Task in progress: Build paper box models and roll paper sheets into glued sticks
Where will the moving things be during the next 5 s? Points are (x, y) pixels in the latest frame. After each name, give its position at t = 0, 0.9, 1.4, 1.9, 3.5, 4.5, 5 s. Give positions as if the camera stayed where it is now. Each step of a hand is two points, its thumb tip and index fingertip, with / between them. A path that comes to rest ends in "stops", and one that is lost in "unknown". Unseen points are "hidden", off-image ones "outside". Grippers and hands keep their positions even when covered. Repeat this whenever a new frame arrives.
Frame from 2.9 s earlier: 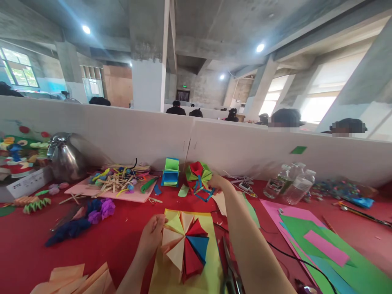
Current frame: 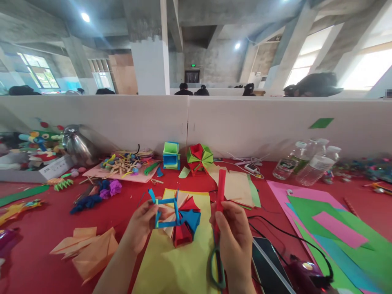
blue paper stick frame: (166, 212) (167, 227) (157, 222) (168, 204) (167, 268) (161, 265) (161, 265)
red paper stick: (219, 200) (195, 228) (201, 220) (207, 205) (185, 245) (204, 214) (213, 200)
multicolored origami wheel: (182, 218) (182, 218) (179, 215) (186, 202) stops
left hand: (160, 206)/(160, 202) (161, 221)/(160, 211) (152, 220)/(153, 213) (165, 201)/(166, 194) (167, 259)/(167, 254) (176, 215)/(178, 205) (176, 208)/(179, 207)
right hand: (218, 213)/(221, 202) (184, 236)/(184, 225) (194, 226)/(195, 220) (202, 210)/(204, 209) (180, 254)/(178, 256) unknown

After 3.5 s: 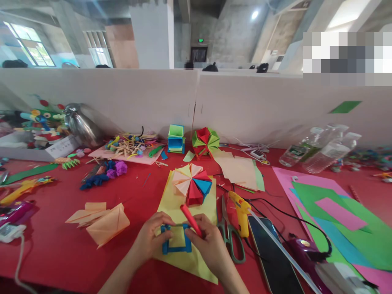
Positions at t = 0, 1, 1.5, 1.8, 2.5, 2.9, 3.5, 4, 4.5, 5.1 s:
blue paper stick frame: (176, 239) (169, 245) stops
red paper stick: (192, 221) (212, 195) (222, 181) (217, 192) (206, 188) (199, 196) (185, 200) (185, 202) (186, 203) (191, 201)
multicolored origami wheel: (192, 184) (192, 184) (190, 184) (192, 190) (193, 204) (193, 208) (191, 205) (192, 206) (192, 208) (195, 206)
left hand: (174, 232)/(174, 228) (183, 195)/(185, 186) (183, 189)/(185, 188) (184, 196)/(184, 200) (186, 206)/(184, 213) (185, 208)/(183, 213) (177, 199)/(177, 190) (184, 206)/(186, 206) (170, 199)/(174, 195) (178, 197)/(179, 192)

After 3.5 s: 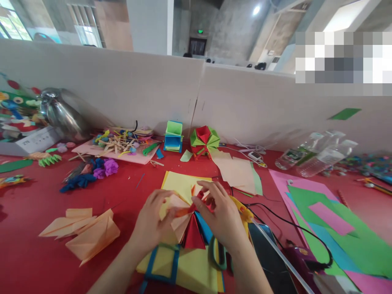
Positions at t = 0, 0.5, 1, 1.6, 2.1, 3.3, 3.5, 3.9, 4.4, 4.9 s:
red paper stick: (186, 212) (186, 214) (187, 214) (191, 210) (200, 204) (192, 209) (186, 208) (178, 205) (176, 205) (174, 203)
multicolored origami wheel: (192, 216) (193, 218) (193, 220) (195, 215) (199, 207) (205, 214) (202, 213) (201, 206) (196, 208) (194, 206)
left hand: (175, 208)/(176, 198) (184, 217)/(185, 216) (167, 206)/(171, 201) (176, 204)/(176, 197) (176, 191)/(180, 185) (185, 208)/(185, 206) (183, 207)/(182, 208) (179, 208)/(181, 206) (178, 203)/(179, 207) (178, 202)/(177, 205)
right hand: (196, 198)/(196, 186) (198, 198)/(190, 188) (199, 206)/(188, 197) (210, 206)/(207, 205) (218, 205)/(216, 204) (212, 215)/(212, 199) (211, 213)/(211, 201) (207, 216)/(211, 201) (205, 213)/(206, 196) (208, 208)/(208, 202)

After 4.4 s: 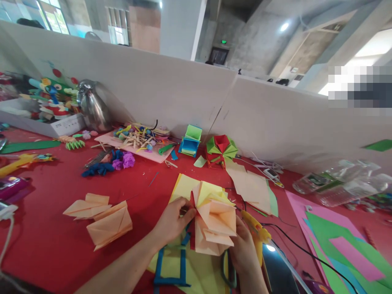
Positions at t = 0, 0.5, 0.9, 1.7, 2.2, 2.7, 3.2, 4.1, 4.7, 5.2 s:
red paper stick: (192, 210) (191, 208) (189, 208) (228, 226) (207, 221) (207, 221) (207, 221) (186, 195) (220, 195) (236, 217)
multicolored origami wheel: (213, 217) (210, 215) (209, 215) (208, 223) (208, 224) (208, 224) (206, 224) (196, 202) (154, 208) (154, 208)
yellow hot glue gun: (258, 231) (258, 231) (258, 231) (258, 231) (258, 231) (258, 236) (290, 260) (280, 260) (295, 270) (272, 281)
left hand: (195, 209)/(194, 212) (194, 208)/(191, 210) (193, 208)/(191, 209) (191, 215)/(188, 207) (186, 210)/(184, 203) (196, 257)/(190, 207) (191, 241)/(190, 210) (181, 194)/(179, 189) (191, 200)/(190, 195) (217, 226)/(218, 219)
right hand: (221, 224)/(222, 207) (224, 220)/(223, 213) (223, 218)/(221, 212) (226, 230)/(226, 214) (247, 270)/(249, 254) (250, 243)/(252, 248) (269, 260)/(276, 275) (263, 258)/(256, 252) (272, 268)/(262, 253) (250, 279)/(242, 270)

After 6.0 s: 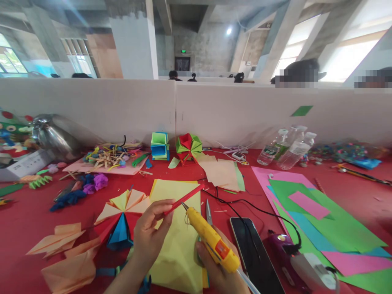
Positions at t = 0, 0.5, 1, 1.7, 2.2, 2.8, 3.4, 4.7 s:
red paper stick: (183, 198) (182, 201) (181, 203) (151, 194) (163, 215) (171, 200) (192, 203) (190, 214)
multicolored origami wheel: (122, 216) (122, 216) (122, 216) (122, 216) (122, 216) (122, 216) (159, 202) (164, 198)
yellow hot glue gun: (212, 238) (220, 234) (226, 228) (216, 212) (213, 223) stops
left hand: (170, 214)/(171, 209) (168, 217)/(169, 212) (165, 219)/(168, 215) (134, 203)/(132, 199) (140, 220)/(140, 213) (100, 229)/(97, 222) (139, 200)/(140, 204) (147, 196)/(146, 180)
right hand: (198, 242)/(200, 248) (205, 239)/(204, 240) (210, 232)/(209, 235) (226, 222)/(221, 209) (195, 213)/(191, 205) (192, 200)/(193, 196) (213, 208)/(212, 203) (214, 232)/(209, 224)

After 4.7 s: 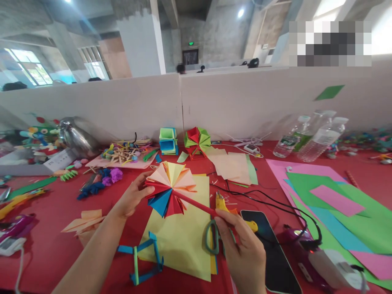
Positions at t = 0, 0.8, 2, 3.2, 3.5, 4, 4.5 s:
red paper stick: (196, 203) (197, 208) (190, 204) (190, 202) (187, 200) (185, 198) (179, 196)
multicolored origami wheel: (171, 189) (171, 189) (178, 200) (179, 201) (178, 196) stops
left hand: (156, 186)/(155, 172) (159, 187)/(155, 178) (164, 199)/(158, 186) (165, 195)/(161, 186) (163, 191)/(158, 182) (165, 191)/(159, 182) (168, 195)/(162, 183)
right hand: (220, 221)/(216, 214) (222, 228)/(218, 221) (212, 219)/(206, 212) (215, 200)/(212, 200) (212, 207)/(208, 206) (205, 205)/(199, 204) (197, 201)/(191, 200)

